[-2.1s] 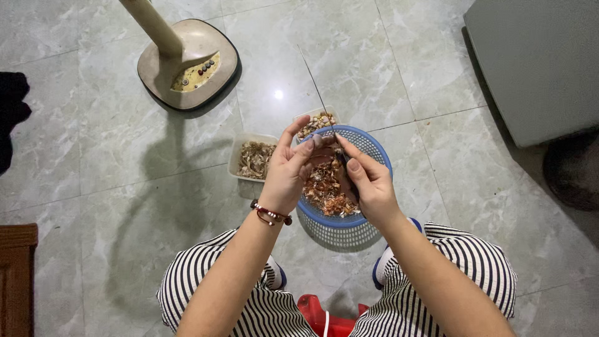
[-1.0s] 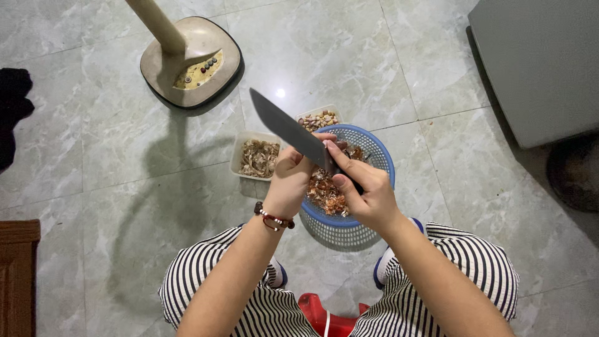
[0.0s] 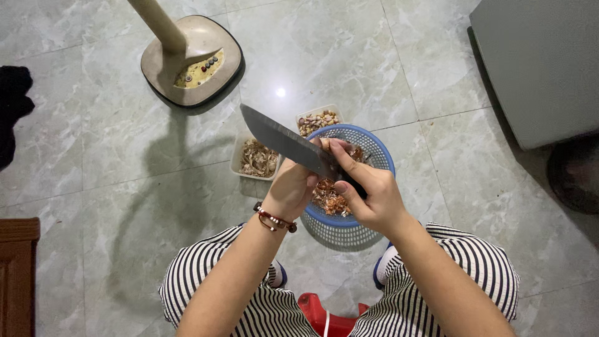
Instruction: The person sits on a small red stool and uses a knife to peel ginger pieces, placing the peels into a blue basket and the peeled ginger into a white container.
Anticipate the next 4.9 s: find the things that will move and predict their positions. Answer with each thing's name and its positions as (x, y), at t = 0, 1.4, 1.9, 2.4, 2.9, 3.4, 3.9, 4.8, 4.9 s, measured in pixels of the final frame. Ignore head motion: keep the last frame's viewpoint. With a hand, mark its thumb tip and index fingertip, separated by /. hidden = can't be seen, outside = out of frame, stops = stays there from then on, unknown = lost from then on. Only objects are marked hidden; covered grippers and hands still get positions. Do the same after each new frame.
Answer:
black-handled kitchen knife: (308, 154) (331, 136) (341, 133) (318, 142) (359, 137) (364, 148) (367, 151) (384, 133) (381, 139)
left hand: (318, 142)/(341, 143) (313, 140)/(329, 144) (308, 138)/(323, 151) (317, 146)/(330, 145) (311, 144)/(323, 149) (293, 139)/(305, 147) (295, 145)/(299, 152) (287, 166)/(286, 165) (290, 180)/(287, 177)
right hand: (335, 182)/(334, 144) (354, 164)/(336, 145) (355, 157)/(344, 137) (339, 174)/(332, 146) (368, 146)/(353, 142) (372, 147)/(364, 156) (374, 150)/(364, 145) (396, 142)/(380, 134) (392, 144)/(375, 136)

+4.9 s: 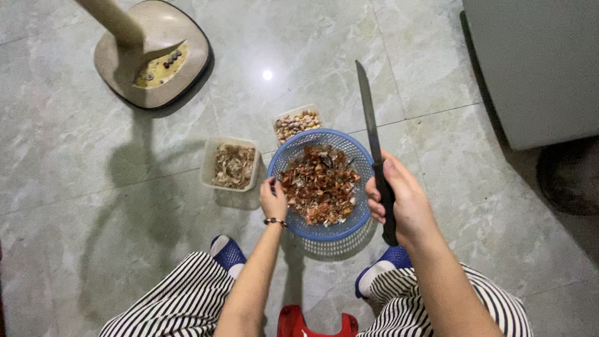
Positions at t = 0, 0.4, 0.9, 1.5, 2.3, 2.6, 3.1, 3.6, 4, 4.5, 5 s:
black-handled kitchen knife: (375, 153) (377, 159) (411, 161) (401, 153) (354, 167) (330, 152) (316, 163) (344, 151) (310, 181) (307, 186) (311, 175)
small brown-skinned bulb piece: hidden hidden hidden hidden (330, 169) (325, 172) (323, 175) (323, 174) (319, 172) (316, 174) (319, 177)
left hand: (277, 181)/(275, 177) (288, 214)/(285, 207) (307, 180)/(306, 176) (320, 173)/(315, 163) (326, 177)/(312, 165) (326, 180)/(308, 165) (321, 181)/(303, 154) (317, 183)/(301, 154) (306, 179)/(299, 158) (307, 178)/(301, 157) (316, 184)/(283, 152)
right hand: (387, 161)/(368, 147) (388, 162)/(374, 161) (426, 171)/(402, 157) (416, 162)/(395, 152) (349, 175)/(348, 173) (332, 179)/(329, 176) (336, 192)/(337, 170) (358, 175)/(342, 156) (335, 205)/(331, 159) (334, 209)/(325, 171) (338, 201)/(334, 170)

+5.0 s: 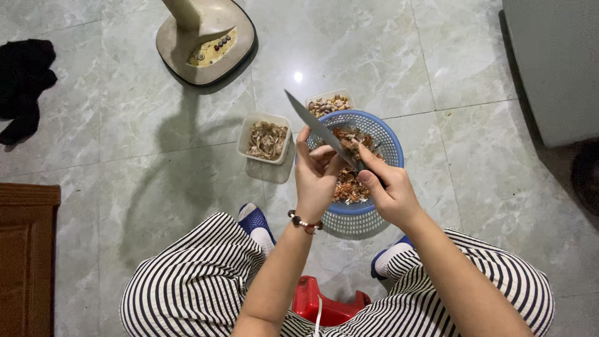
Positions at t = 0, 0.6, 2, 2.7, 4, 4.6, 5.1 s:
black-handled kitchen knife: (339, 147) (343, 145) (348, 139) (354, 128) (360, 129) (364, 134) (347, 137)
small brown-skinned bulb piece: (345, 150) (347, 154) (358, 146) (360, 139) (359, 138) (358, 137) (352, 149)
left hand: (342, 155)/(315, 124) (343, 159)/(310, 132) (356, 157)/(354, 154) (357, 147)/(351, 143) (351, 152)/(352, 145) (344, 151)/(344, 140) (346, 157)/(347, 154)
right hand: (362, 172)/(360, 145) (358, 166)/(361, 144) (368, 165)/(370, 138) (374, 161)/(370, 132) (378, 164)/(367, 140) (379, 158)/(363, 139) (366, 170)/(366, 146)

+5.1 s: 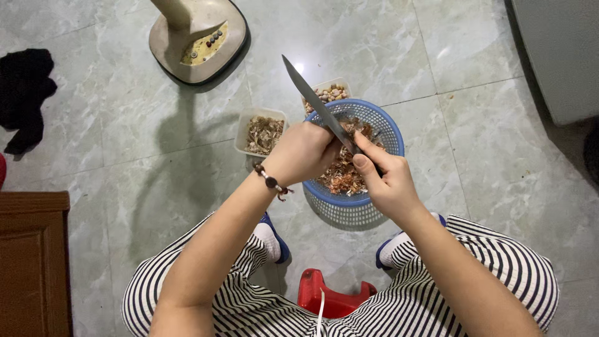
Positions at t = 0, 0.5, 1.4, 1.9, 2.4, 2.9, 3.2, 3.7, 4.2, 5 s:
black-handled kitchen knife: (336, 126) (339, 124) (332, 146) (334, 133) (346, 115) (365, 121) (370, 120) (385, 122) (359, 126) (326, 127)
small brown-skinned bulb piece: (343, 138) (342, 140) (343, 144) (342, 138) (345, 129) (345, 131) (343, 130) (334, 123) (333, 128) (335, 130)
left hand: (337, 146)/(337, 143) (343, 148)/(345, 155) (333, 152)/(344, 154) (341, 148)/(346, 149) (342, 141)/(338, 135) (342, 138)/(340, 136) (342, 134)/(340, 132) (335, 126)/(340, 137) (334, 131)/(336, 139) (334, 134)/(339, 135)
right hand: (356, 158)/(357, 134) (368, 163)/(353, 138) (363, 176)/(351, 139) (358, 166)/(355, 135) (366, 153)/(354, 130) (387, 141)/(364, 148) (393, 137)/(365, 151) (404, 135)/(380, 149) (366, 127)/(359, 138) (351, 155)/(348, 121)

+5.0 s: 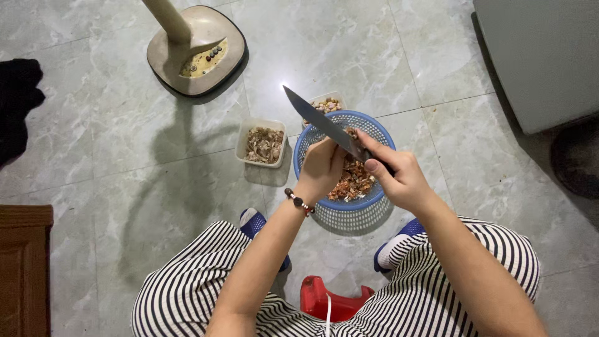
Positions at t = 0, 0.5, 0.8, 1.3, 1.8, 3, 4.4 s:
black-handled kitchen knife: (340, 137) (338, 128) (356, 128) (357, 117) (343, 120) (358, 132) (328, 144)
small brown-skinned bulb piece: (344, 139) (345, 137) (342, 138) (341, 135) (341, 130) (334, 132) (335, 137)
left hand: (344, 143)/(349, 144) (346, 147)/(345, 138) (342, 146)/(342, 138) (340, 141)/(330, 125) (339, 136)/(321, 111) (327, 137)/(306, 109) (331, 149)/(311, 116)
right hand: (365, 162)/(360, 131) (364, 159)/(357, 136) (380, 146)/(354, 142) (376, 142)/(361, 128) (363, 147)/(352, 130) (368, 139)/(354, 138) (354, 165)/(348, 135)

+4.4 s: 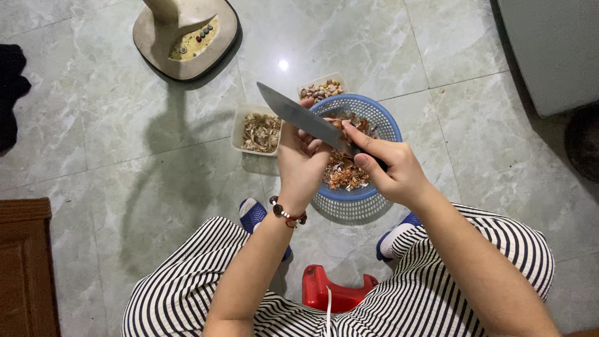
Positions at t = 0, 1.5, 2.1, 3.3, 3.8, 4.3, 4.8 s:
black-handled kitchen knife: (328, 133) (349, 123) (351, 119) (365, 114) (362, 115) (376, 113) (387, 115)
small brown-skinned bulb piece: (336, 124) (335, 125) (335, 124) (337, 126) (333, 124) (329, 144) (317, 123)
left hand: (332, 138)/(310, 103) (327, 128)/(306, 94) (333, 132)/(308, 98) (335, 133)/(310, 96) (330, 129)/(305, 94) (330, 148)/(309, 119) (317, 123)/(301, 105)
right hand: (356, 156)/(349, 123) (372, 140)/(346, 129) (374, 140)/(348, 130) (387, 130)/(367, 156) (380, 133)/(361, 137) (395, 129)/(375, 136) (406, 132)/(383, 129)

